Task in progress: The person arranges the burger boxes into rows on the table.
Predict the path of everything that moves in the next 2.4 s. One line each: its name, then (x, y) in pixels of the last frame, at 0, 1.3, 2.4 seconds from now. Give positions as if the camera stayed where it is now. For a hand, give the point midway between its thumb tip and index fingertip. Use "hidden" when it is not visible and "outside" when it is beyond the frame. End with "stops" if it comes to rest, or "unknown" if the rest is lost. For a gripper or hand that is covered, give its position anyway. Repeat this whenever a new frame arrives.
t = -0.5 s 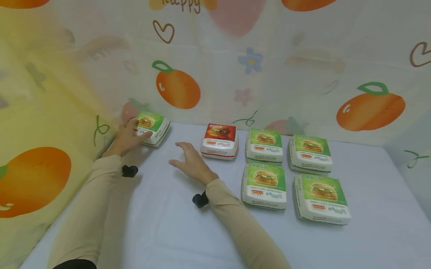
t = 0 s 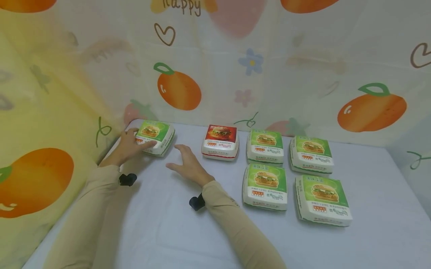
green and white burger box: (155, 137) (166, 153) (192, 172)
left hand: (144, 136) (155, 151) (179, 171)
right hand: (167, 154) (176, 159) (201, 180)

